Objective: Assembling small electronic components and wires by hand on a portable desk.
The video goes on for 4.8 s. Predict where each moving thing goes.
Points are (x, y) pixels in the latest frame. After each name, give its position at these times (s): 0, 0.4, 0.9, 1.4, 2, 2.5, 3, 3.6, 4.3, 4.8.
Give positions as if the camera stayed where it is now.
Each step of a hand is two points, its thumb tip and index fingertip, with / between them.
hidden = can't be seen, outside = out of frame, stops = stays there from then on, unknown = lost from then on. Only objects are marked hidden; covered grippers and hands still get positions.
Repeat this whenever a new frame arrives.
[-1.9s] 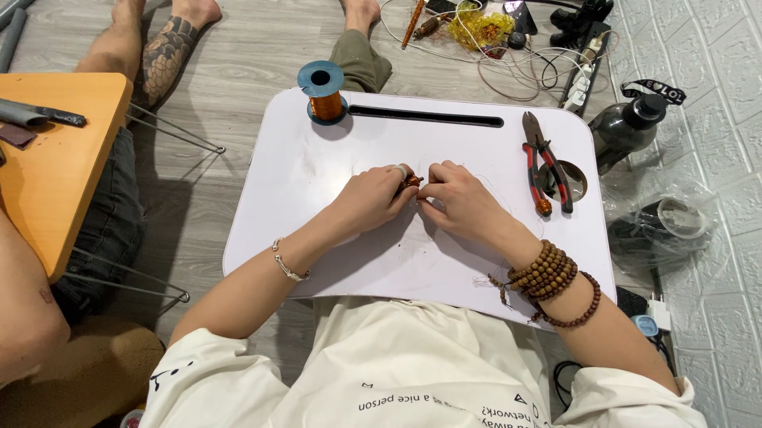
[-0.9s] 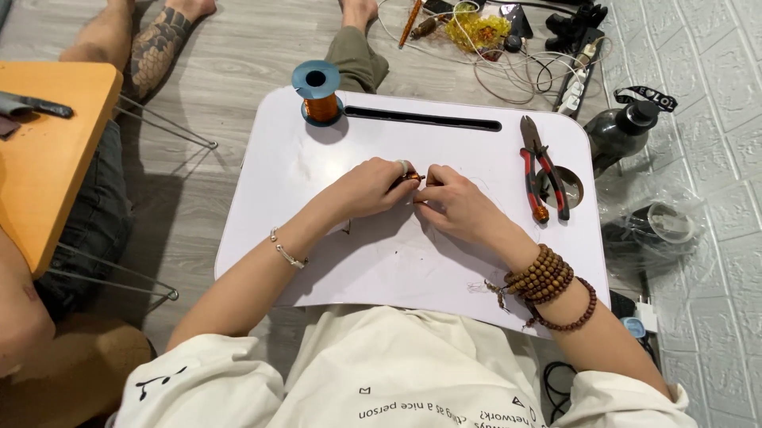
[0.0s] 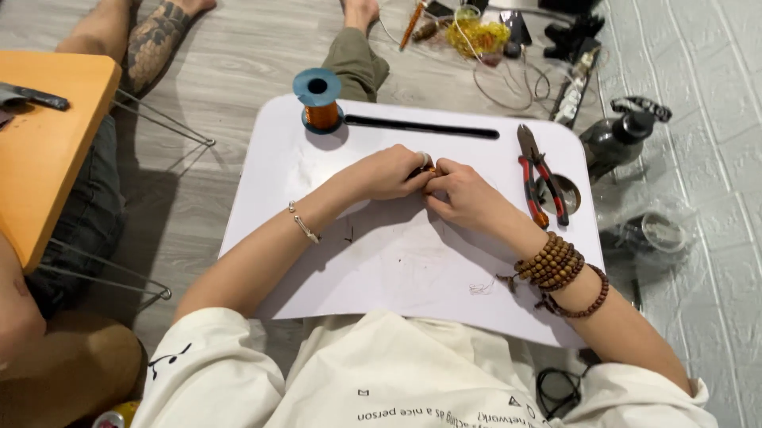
small copper-wound motor rotor: (426, 171) (426, 159) (429, 173) (427, 177) (433, 185) stops
loose strand of thin copper wire: (481, 287) (480, 277) (482, 283) (491, 291) (488, 287) (488, 287) (493, 289) stops
left hand: (433, 176)/(419, 174) (432, 168)/(425, 166) (434, 175)/(418, 179) (429, 180)/(409, 185) (438, 192)/(422, 188) (436, 195)/(418, 188) (442, 195)/(421, 189) (445, 192)/(424, 190) (444, 191)/(434, 185) (443, 189)/(443, 180)
right hand: (430, 200)/(426, 196) (431, 190)/(434, 187) (440, 183)/(441, 182) (439, 186)/(441, 185) (445, 186)/(450, 186) (447, 186)/(453, 187) (460, 173)/(468, 178) (454, 174)/(457, 177) (459, 170)/(464, 170) (466, 157)/(476, 163)

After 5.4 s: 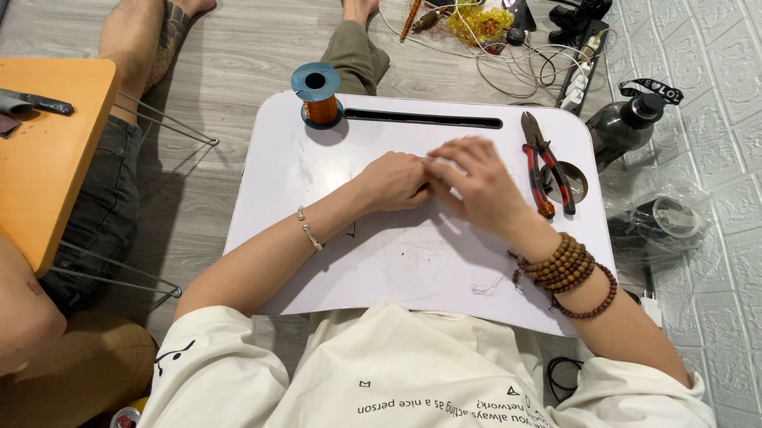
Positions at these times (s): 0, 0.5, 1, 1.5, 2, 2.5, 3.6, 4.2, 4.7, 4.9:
small copper-wound motor rotor: (429, 184) (437, 176) (437, 180) (440, 180) (440, 177) (434, 162) (438, 172) stops
loose strand of thin copper wire: (486, 287) (487, 286) (494, 286) (494, 285) (495, 285) (496, 285) (502, 292) stops
left hand: (436, 187)/(427, 182) (435, 189)/(418, 188) (444, 188)/(420, 188) (446, 186)/(426, 185) (445, 182)/(438, 179) (445, 164)/(431, 172) (445, 175)/(433, 178) stops
right hand: (435, 173)/(427, 161) (437, 177)/(435, 155) (451, 180)/(452, 177) (461, 171)/(463, 174) (464, 158)/(465, 160) (473, 152)/(470, 150) (467, 157)/(463, 157) (470, 159)/(469, 156) (475, 144)/(475, 145) (478, 142)/(479, 140)

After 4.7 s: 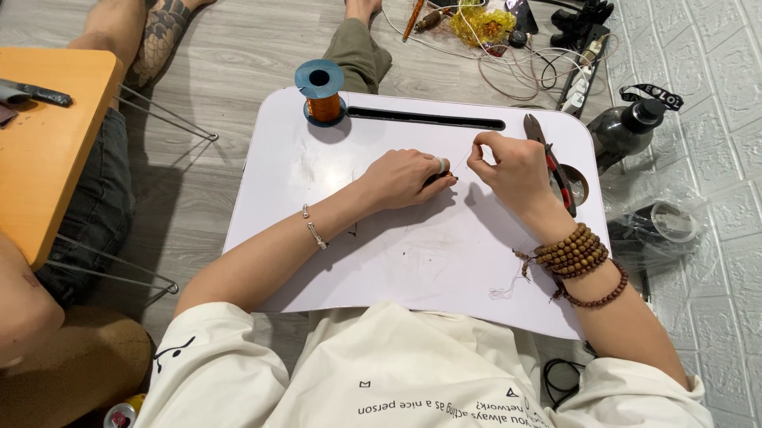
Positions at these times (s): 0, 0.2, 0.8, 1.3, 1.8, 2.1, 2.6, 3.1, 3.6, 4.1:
small copper-wound motor rotor: (443, 176) (442, 176) (442, 177) (441, 178) (438, 181) (437, 180) (438, 182) (441, 184) (444, 178) (451, 160)
left hand: (449, 179)/(441, 175) (448, 180)/(441, 176) (449, 180)/(433, 180) (449, 184)/(429, 183) (443, 192)/(427, 181) (444, 191)/(428, 181) (444, 193)/(423, 184) (440, 194)/(421, 186) (439, 187)/(426, 174) (440, 167)/(449, 146)
right hand: (479, 144)/(479, 145) (482, 142)/(483, 141) (470, 172)/(454, 136) (455, 178)/(456, 173) (454, 176)/(456, 174) (453, 177)/(453, 175) (452, 171)/(453, 171) (453, 170)/(452, 168) (457, 169)/(453, 167) (459, 166)/(453, 166)

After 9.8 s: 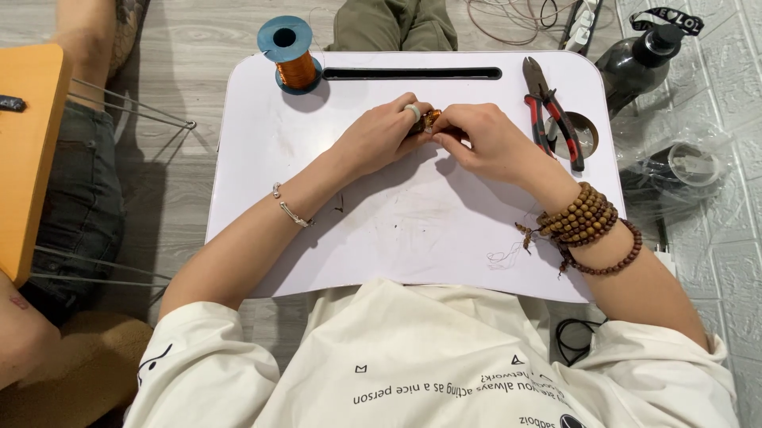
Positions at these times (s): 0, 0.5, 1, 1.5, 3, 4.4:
small copper-wound motor rotor: (429, 119) (434, 136) (438, 126) (417, 90) (437, 134) (427, 103)
left hand: (430, 136)/(427, 108) (431, 149)/(423, 129) (434, 136)/(441, 109) (428, 103)/(418, 79) (432, 147)/(428, 124) (421, 120)/(420, 97)
right hand: (438, 137)/(436, 135) (445, 120)/(445, 119) (444, 121)/(439, 124) (438, 126)/(433, 128) (447, 113)/(443, 111) (441, 128)/(435, 126)

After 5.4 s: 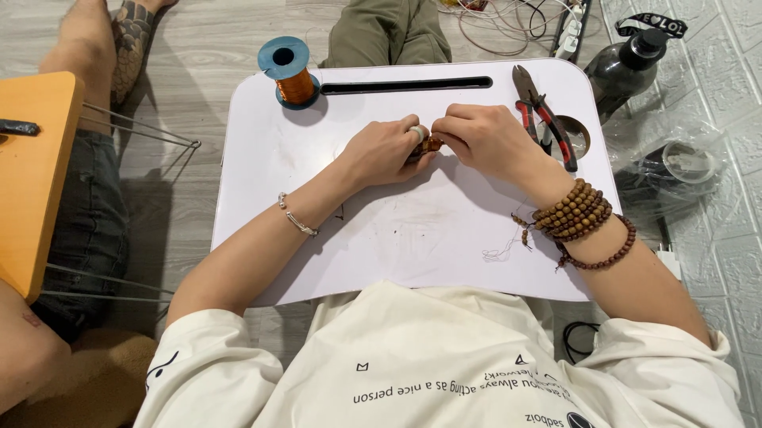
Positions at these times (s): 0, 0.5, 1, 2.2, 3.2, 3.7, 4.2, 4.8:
small copper-wound motor rotor: (430, 144) (424, 143) (422, 139) (432, 148) (420, 110) (420, 113) stops
loose strand of thin copper wire: (497, 252) (492, 249) (491, 249) (492, 243) (492, 234) (500, 261) stops
left hand: (425, 155)/(419, 135) (428, 153)/(415, 139) (425, 149)/(423, 130) (427, 161)/(419, 142) (425, 122)/(426, 93) (417, 124)/(421, 99) (418, 128)/(413, 104) (420, 129)/(419, 106)

